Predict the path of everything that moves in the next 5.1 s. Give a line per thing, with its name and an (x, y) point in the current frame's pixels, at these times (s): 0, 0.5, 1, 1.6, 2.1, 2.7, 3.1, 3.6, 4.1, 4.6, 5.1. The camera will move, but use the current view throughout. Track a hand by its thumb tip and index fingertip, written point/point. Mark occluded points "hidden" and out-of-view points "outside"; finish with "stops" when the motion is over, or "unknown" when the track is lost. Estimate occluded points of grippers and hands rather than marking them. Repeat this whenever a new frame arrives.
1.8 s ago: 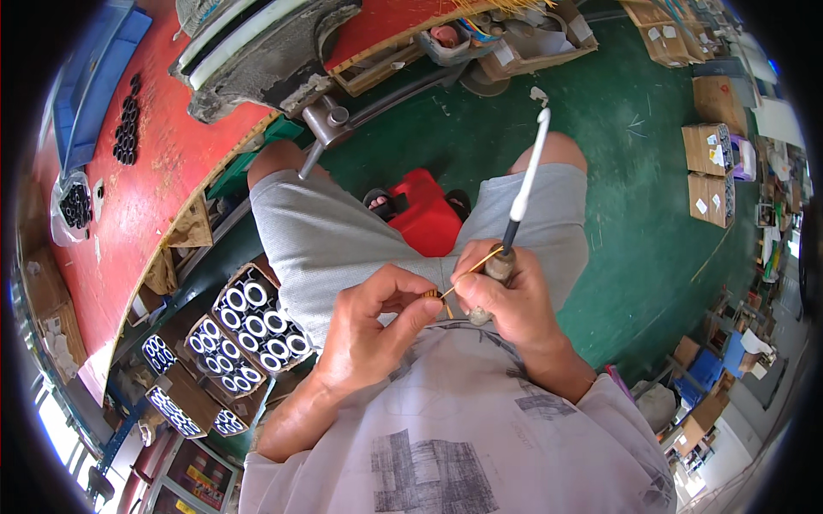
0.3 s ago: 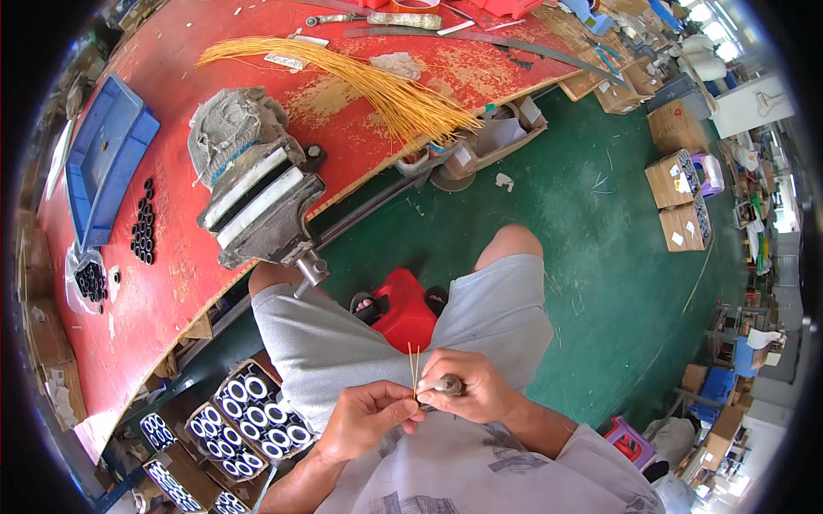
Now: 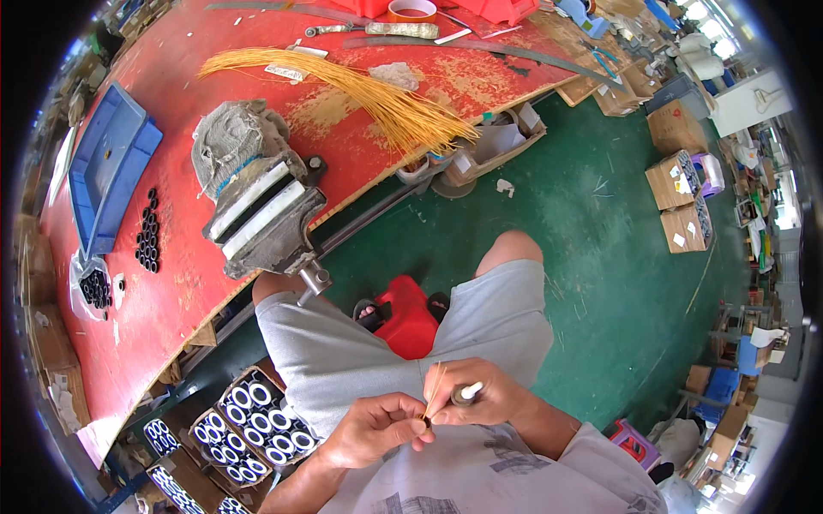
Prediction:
white-tipped hook tool: (464, 393) (463, 359) (462, 363) (497, 325) (462, 364) (452, 370) (493, 321) (457, 351) (563, 284) (488, 318) (486, 324)
ring core wound with yellow wire: (423, 420) (409, 407) (410, 398) (402, 396) (398, 389) (410, 409) (390, 409) (397, 404) (295, 403) (128, 148) (128, 148)
left hand: (419, 425)/(428, 417) (414, 413)/(414, 406) (413, 405)/(415, 397) (409, 404)/(408, 397) (396, 395)/(406, 390) (414, 415)/(421, 412) (399, 414)/(403, 412) (403, 412)/(406, 408) (298, 405)/(295, 397) (121, 243)/(120, 242) (111, 230)/(111, 225)
right hand: (434, 419)/(439, 411) (431, 395)/(430, 382) (427, 388)/(428, 387) (447, 366)/(446, 368) (430, 384)/(431, 374) (425, 401)/(424, 398) (442, 369)/(435, 365) (421, 390)/(423, 386) (516, 309)/(523, 318) (457, 347)/(457, 348) (459, 351)/(461, 351)

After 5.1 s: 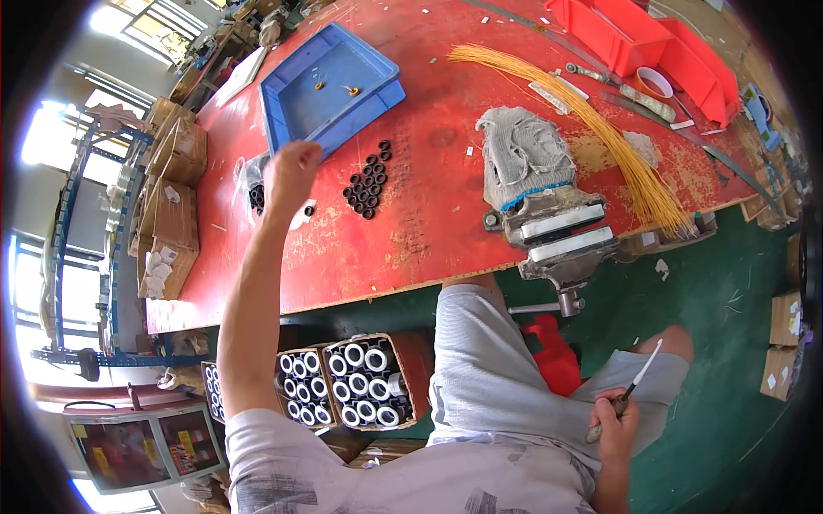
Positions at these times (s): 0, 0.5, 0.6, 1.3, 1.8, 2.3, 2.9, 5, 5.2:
white-tipped hook tool: (630, 388) (630, 378) (631, 381) (568, 343) (521, 345) (600, 323) (499, 353) (667, 171) (667, 172)
black ring core: hidden (349, 191) (350, 188) (523, 212) (555, 223) (560, 224) (553, 225) (563, 238) (563, 238)
metal vise handle: (536, 308) (536, 308) (536, 308) (536, 308) (525, 312) (596, 291) (515, 318) hidden hidden
left hand: (317, 155)/(317, 150) (337, 201)/(338, 187) (345, 200)/(346, 188) (498, 225)/(509, 205) (530, 235)/(538, 218) (536, 237)/(541, 215) (525, 236)/(535, 218) (502, 337)/(501, 315) (503, 339)/(503, 320)
right hand: (601, 402)/(601, 402) (600, 393)/(600, 393) (601, 397)/(600, 397) (570, 366)/(569, 348) (529, 367)/(534, 345) (591, 351)/(585, 337) (515, 379)/(515, 351) (659, 194)/(666, 196) (662, 196)/(669, 197)

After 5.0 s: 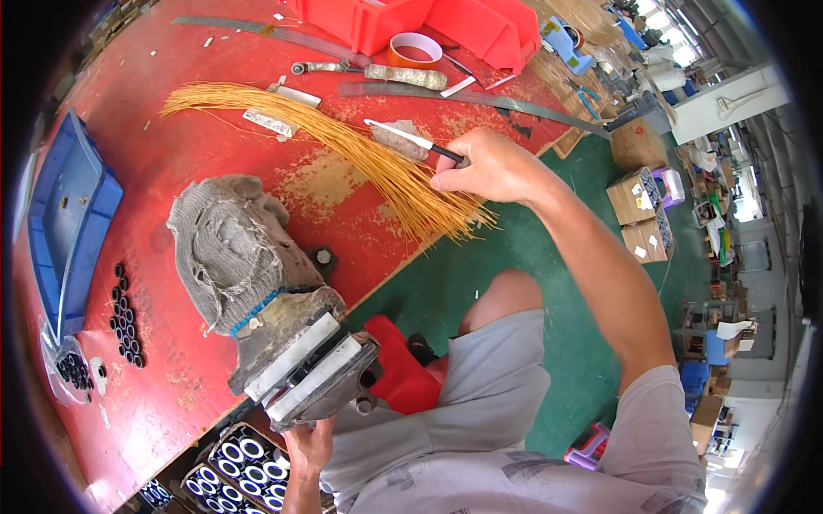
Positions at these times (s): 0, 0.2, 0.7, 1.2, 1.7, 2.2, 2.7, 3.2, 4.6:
white-tipped hook tool: (442, 152) (443, 153) (445, 169) (456, 147) (455, 150) (456, 153) (492, 166) (634, 307) (511, 399)
yellow wire strands: hidden hidden hidden (468, 187) (462, 190) (454, 186) (457, 188) (522, 262) (466, 423)
left hand: (329, 406)/(317, 383) (331, 406)/(321, 385) (326, 404)/(320, 392) (335, 418)/(327, 405) (468, 400)/(470, 383) (477, 198)/(504, 200) (478, 200)/(497, 206) (467, 204)/(490, 210) (478, 435)/(497, 434)
right hand: (437, 185)/(449, 180) (442, 185)/(453, 179) (456, 197)/(464, 189) (464, 173)/(473, 165) (461, 171)/(475, 171) (463, 176)/(471, 175) (500, 184)/(508, 182) (615, 327)/(618, 325) (485, 417)/(476, 407)

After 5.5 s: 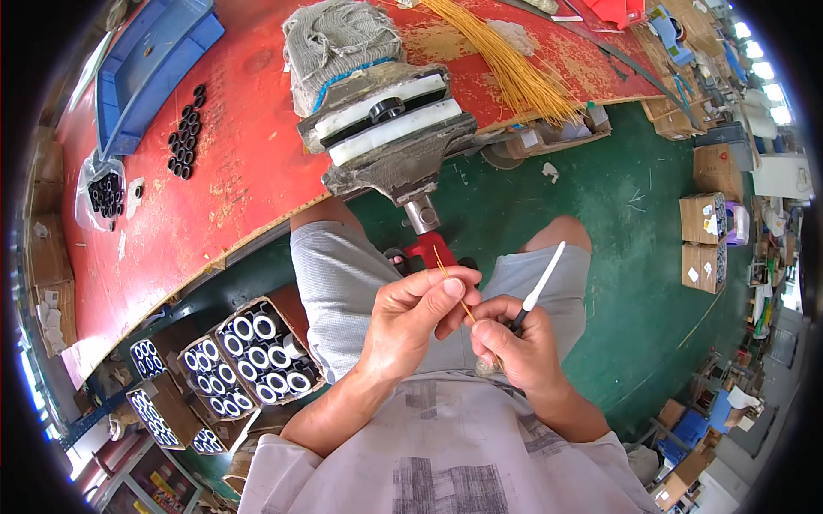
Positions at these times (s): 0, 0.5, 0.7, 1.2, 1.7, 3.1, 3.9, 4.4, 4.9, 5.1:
white-tipped hook tool: (523, 314) (518, 289) (523, 297) (528, 201) (496, 176) (478, 169) (481, 162) (555, 211) outside (374, 4)
yellow wire strands: (467, 310) (461, 285) (465, 295) (445, 195) (417, 153) (407, 149) (406, 148) (489, 293) (388, 48) (307, 17)
left hand: (452, 282)/(474, 275) (443, 251)/(467, 253) (449, 264)/(471, 264) (295, 223)/(301, 201) (362, 133)/(366, 107) (375, 118)/(377, 115) (382, 119)/(381, 119) (392, 120)/(391, 117) (413, 117)/(407, 114) (407, 118)/(394, 115)
right hand: (478, 324)/(468, 323) (468, 300)/(460, 298) (470, 305)/(466, 300) (455, 211)/(454, 217) (428, 170)/(434, 172) (414, 169)/(431, 177) (421, 166)/(430, 173) (440, 227)/(417, 202) (351, 13)/(366, 20) (354, 37)/(378, 35)

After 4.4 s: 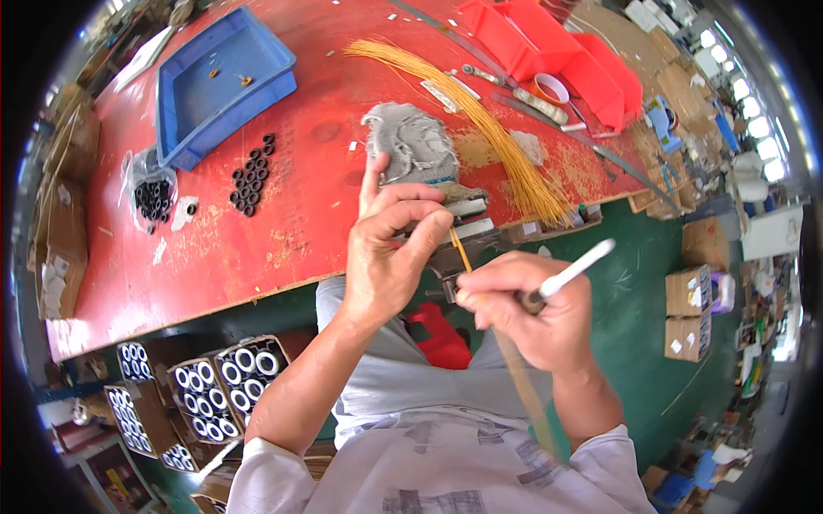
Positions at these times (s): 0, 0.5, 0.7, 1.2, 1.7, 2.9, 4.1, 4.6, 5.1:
white-tipped hook tool: (541, 293) (459, 102) (440, 122) (511, 290) (461, 289) (496, 293) (492, 372) (542, 343) (500, 278)
yellow wire strands: (502, 337) (450, 167) (387, 115) (363, 129) (387, 150) (467, 269) (375, 301) (385, 166) (412, 158)
left hand: (445, 221)/(443, 218) (460, 222)/(455, 218) (457, 223)/(448, 218) (441, 232)/(441, 213) (424, 234)/(432, 217) (420, 221)/(423, 211) (414, 248)/(406, 236) (430, 152)/(430, 142) (451, 152)/(448, 140)
right hand: (476, 298)/(466, 282) (430, 135)/(436, 139) (423, 147)/(437, 146) (516, 297)/(503, 308) (465, 297)/(450, 305) (478, 298)/(496, 276) (438, 350)/(434, 321) (535, 356)/(524, 345) (501, 300)/(495, 279)

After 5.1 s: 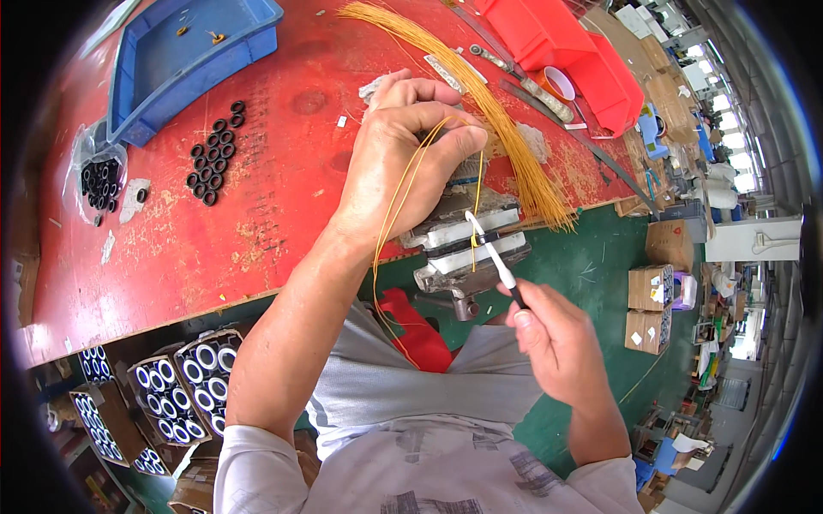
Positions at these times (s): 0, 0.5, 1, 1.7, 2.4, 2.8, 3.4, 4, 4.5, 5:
white-tipped hook tool: (514, 292) (534, 374) (513, 421) (505, 297) (510, 399) (523, 390) (513, 295) (497, 459) (489, 280) (510, 398)
yellow wire strands: (424, 144) (494, 311) (480, 379) (394, 139) (469, 348) (352, 158) (373, 135) (454, 206) (358, 148) (460, 319)
left hand: (474, 143)/(470, 128) (417, 207)/(404, 198) (436, 269)/(437, 265) (472, 127)/(469, 117) (469, 278)/(475, 265) (424, 141)/(424, 132) (455, 136)/(449, 120) (433, 201)/(437, 187) (458, 155)/(454, 146) (464, 260)/(480, 252)
right hand: (516, 317)/(508, 292) (537, 387)/(533, 364) (519, 435)/(510, 416) (508, 324)/(501, 306) (510, 421)/(517, 403) (531, 407)/(516, 394) (530, 335)/(524, 301) (518, 466)/(502, 453) (509, 328)/(491, 292) (519, 424)/(515, 394)

